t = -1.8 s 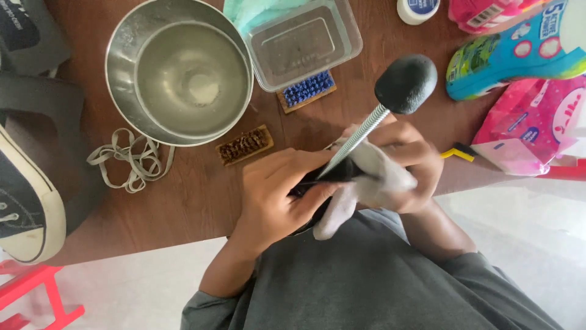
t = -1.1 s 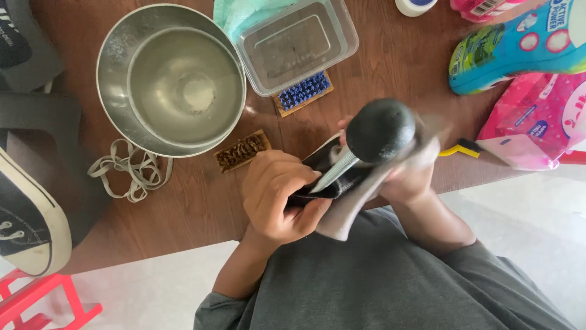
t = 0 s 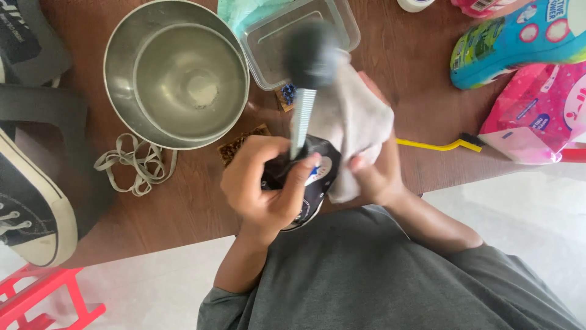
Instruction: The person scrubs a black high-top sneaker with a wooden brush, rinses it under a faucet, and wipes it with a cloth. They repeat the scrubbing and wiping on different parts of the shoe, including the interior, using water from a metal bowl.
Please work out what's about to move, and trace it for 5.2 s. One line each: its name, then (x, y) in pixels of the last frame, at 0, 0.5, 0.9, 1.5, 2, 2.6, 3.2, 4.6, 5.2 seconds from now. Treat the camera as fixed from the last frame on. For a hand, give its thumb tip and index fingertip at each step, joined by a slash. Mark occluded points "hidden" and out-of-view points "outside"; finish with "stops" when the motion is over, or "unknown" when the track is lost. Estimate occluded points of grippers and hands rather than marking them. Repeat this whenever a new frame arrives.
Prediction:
black high-top sneaker with shoe tree: (309, 172) (322, 160) (333, 166) (329, 178) (340, 163) (253, 177) (339, 187) (334, 143) (330, 145)
light grey cloth: (353, 124) (344, 70) (263, 99) (322, 100) (403, 40) (345, 176) (412, 129) (331, 180) (347, 174)
left hand: (312, 154)/(292, 154) (276, 185)/(282, 131) (298, 160)/(300, 133) (310, 171)/(320, 150) (331, 174)/(333, 142) (208, 206)/(188, 139) (298, 232)/(276, 178) (281, 157)/(284, 182) (280, 150)/(285, 169)
right hand: (355, 166)/(359, 91) (349, 114)/(339, 117) (331, 114)/(324, 130) (362, 101)/(352, 103) (465, 51)/(453, 35) (361, 248)/(395, 152) (429, 162)/(423, 142) (300, 222)/(291, 204) (307, 201)/(297, 196)

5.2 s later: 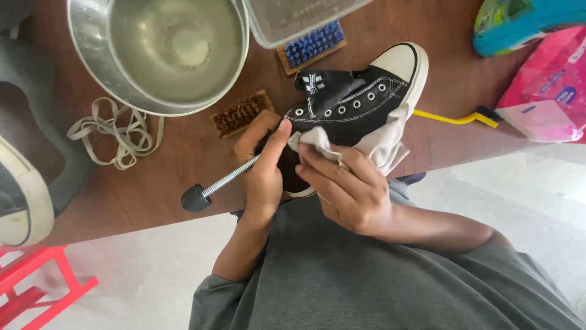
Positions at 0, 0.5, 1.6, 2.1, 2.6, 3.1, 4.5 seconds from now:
black high-top sneaker with shoe tree: (343, 115) (337, 118) (336, 119) (336, 121) (340, 120) (358, 126) (382, 108)
light grey cloth: (362, 148) (342, 127) (340, 176) (348, 164) (343, 173) (475, 124) (407, 160)
left hand: (286, 119)/(291, 141) (283, 122)/(288, 148) (275, 118)/(278, 143) (276, 112)/(276, 141) (282, 115)/(283, 136) (330, 179)/(317, 152) (358, 124)/(350, 134)
right hand: (315, 177)/(304, 172) (331, 164)/(325, 146) (351, 192)/(334, 192) (316, 214)/(315, 220) (336, 195)/(321, 189) (568, 75)/(529, 70) (401, 167)/(411, 129)

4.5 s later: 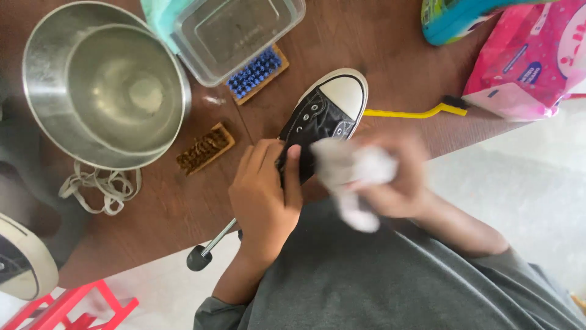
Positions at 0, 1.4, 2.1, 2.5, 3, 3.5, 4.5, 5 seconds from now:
black high-top sneaker with shoe tree: (316, 128) (306, 127) (314, 129) (308, 129) (307, 138) (314, 146) (316, 145) (306, 154)
light grey cloth: (353, 174) (310, 126) (372, 140) (359, 122) (355, 109) (391, 129) (399, 126) (380, 100)
left hand: (293, 150)/(293, 158) (260, 154)/(284, 162) (300, 145)/(290, 152) (299, 146)/(291, 145) (301, 152)/(288, 150) (289, 147)/(279, 146) (349, 132)/(342, 58) (349, 99)/(337, 111)
right hand: (347, 182)/(352, 142) (332, 149)/(318, 134) (408, 113)/(381, 123) (363, 117)/(356, 108) (344, 104)/(342, 96) (431, 118)/(413, 105) (459, 120)/(450, 104) (352, 134)/(383, 91)

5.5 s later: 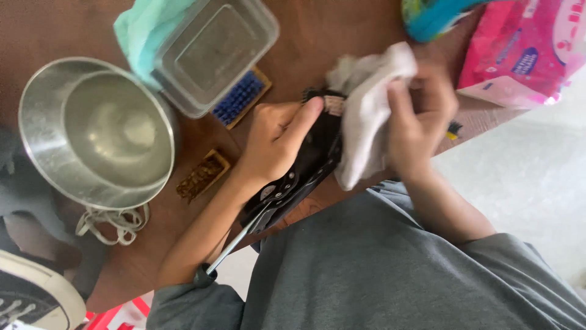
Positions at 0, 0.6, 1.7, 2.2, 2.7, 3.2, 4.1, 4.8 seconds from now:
black high-top sneaker with shoe tree: (302, 165) (300, 166) (303, 163) (290, 181) (299, 175) (296, 165) (304, 167) (308, 163)
light grey cloth: (368, 110) (356, 123) (357, 114) (366, 106) (352, 118) (365, 126) (350, 108) (372, 100)
left hand: (317, 101)/(294, 149) (314, 98)/(284, 134) (304, 131)/(302, 152) (325, 155)/(320, 166) (275, 130)/(266, 175) (259, 131)/(265, 159) (302, 150)/(300, 162) (281, 140)/(275, 171)
right hand: (388, 85)/(395, 82) (344, 106)/(370, 95) (358, 54)/(395, 79) (471, 130)/(396, 86) (367, 146)/(347, 142) (381, 141)/(373, 120) (347, 133)/(337, 119) (342, 117)/(350, 127)

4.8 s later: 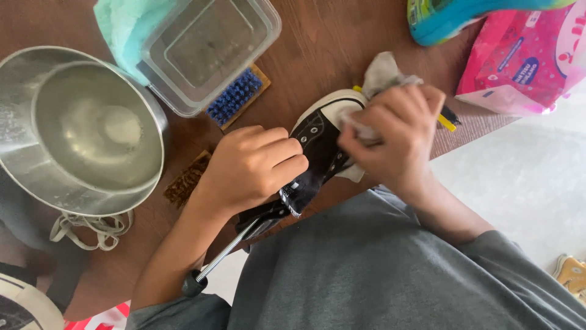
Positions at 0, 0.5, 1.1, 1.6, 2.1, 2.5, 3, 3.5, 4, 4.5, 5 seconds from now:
black high-top sneaker with shoe tree: (309, 165) (303, 167) (304, 169) (307, 167) (306, 165) (303, 163) (304, 166) (293, 160) (290, 158) (289, 159) (292, 166)
light grey cloth: (377, 101) (367, 113) (359, 115) (366, 116) (380, 119) (450, 174) (424, 161) (362, 159) (321, 198) (286, 217) (363, 190)
left hand: (282, 140)/(275, 173) (286, 137)/(280, 169) (278, 134)/(273, 173) (280, 136)/(274, 172) (293, 152)/(294, 160) (228, 187)/(256, 160) (242, 225)/(262, 199) (266, 197)/(259, 195) (250, 189)/(248, 206) (231, 190)/(241, 205) (230, 222)/(243, 216)
right hand: (345, 118)/(353, 129) (334, 157)/(349, 158) (324, 134)/(330, 138) (346, 110)/(356, 118) (370, 86)/(382, 88) (445, 105)/(556, 130) (515, 117)/(486, 108) (363, 165)/(403, 145) (338, 220)/(327, 202) (268, 239)/(251, 228) (383, 192)/(382, 152)

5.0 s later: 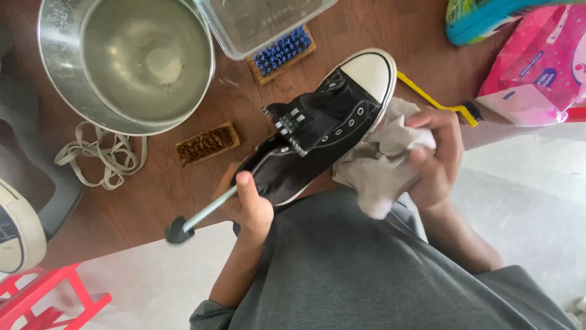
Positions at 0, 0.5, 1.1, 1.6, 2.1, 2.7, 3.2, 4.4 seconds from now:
black high-top sneaker with shoe tree: (316, 133) (373, 105) (397, 154) (316, 162) (299, 141) (313, 142) (310, 144) (288, 141)
light grey cloth: (385, 160) (435, 124) (411, 92) (345, 196) (392, 135) (336, 175) (323, 174) (353, 143)
left hand: (247, 174)/(256, 176) (371, 218)/(338, 169) (351, 231)/(324, 152) (301, 165)/(263, 111) (272, 125)/(252, 143) (289, 129)/(267, 153) (276, 126)/(267, 153) (255, 146)/(229, 169)
right hand: (406, 160)/(408, 127) (312, 202)/(376, 135) (436, 157)/(421, 95) (379, 144)/(334, 121) (399, 150)/(417, 85) (329, 187)/(317, 176) (327, 186)/(310, 183) (366, 161)/(360, 147)

